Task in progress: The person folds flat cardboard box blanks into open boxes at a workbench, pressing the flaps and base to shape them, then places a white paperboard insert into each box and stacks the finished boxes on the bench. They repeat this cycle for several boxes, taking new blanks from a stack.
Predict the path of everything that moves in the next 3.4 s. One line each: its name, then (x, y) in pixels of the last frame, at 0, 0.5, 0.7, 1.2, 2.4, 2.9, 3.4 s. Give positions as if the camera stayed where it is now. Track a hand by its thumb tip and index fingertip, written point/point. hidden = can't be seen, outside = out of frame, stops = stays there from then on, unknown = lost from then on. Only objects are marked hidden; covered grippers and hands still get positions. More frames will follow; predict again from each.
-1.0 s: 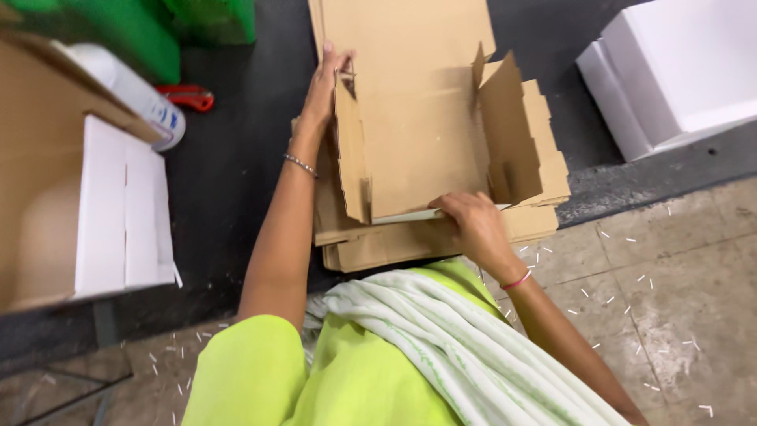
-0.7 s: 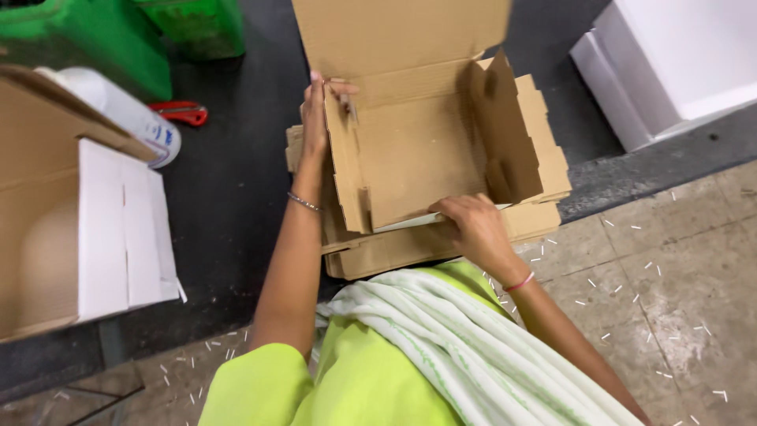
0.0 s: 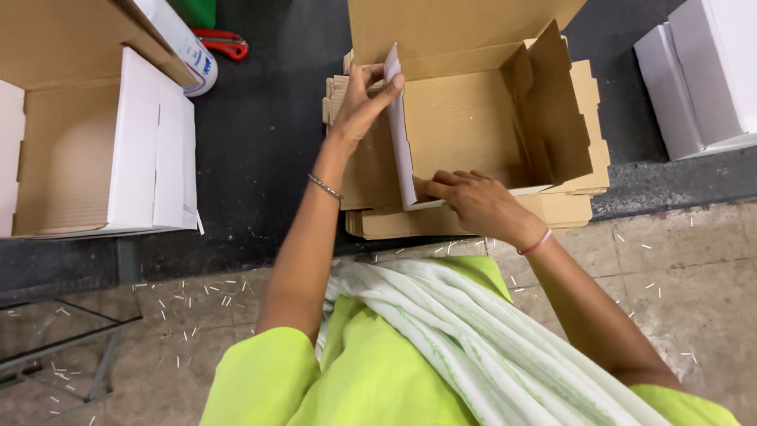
brown and white folding cardboard box: (471, 115) (469, 121) (470, 110) (497, 86) (457, 91) (468, 91) (461, 83)
left hand: (400, 80)/(381, 66) (395, 95)/(379, 71) (396, 90)/(377, 63) (489, 185)/(479, 156) (386, 167)/(395, 165) (460, 189)/(436, 156) (451, 160)/(431, 159)
right hand: (457, 205)/(419, 182) (454, 211)/(456, 184) (426, 192)/(442, 161) (504, 164)/(506, 146) (512, 161)/(512, 143) (530, 149)/(516, 134) (518, 138)/(504, 124)

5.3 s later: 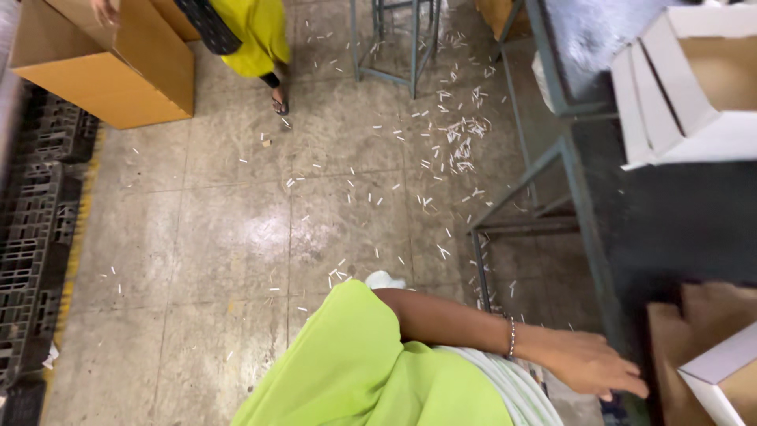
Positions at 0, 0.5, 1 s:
left hand: (604, 402)/(642, 397) (500, 318)/(520, 310) (329, 242)/(326, 241)

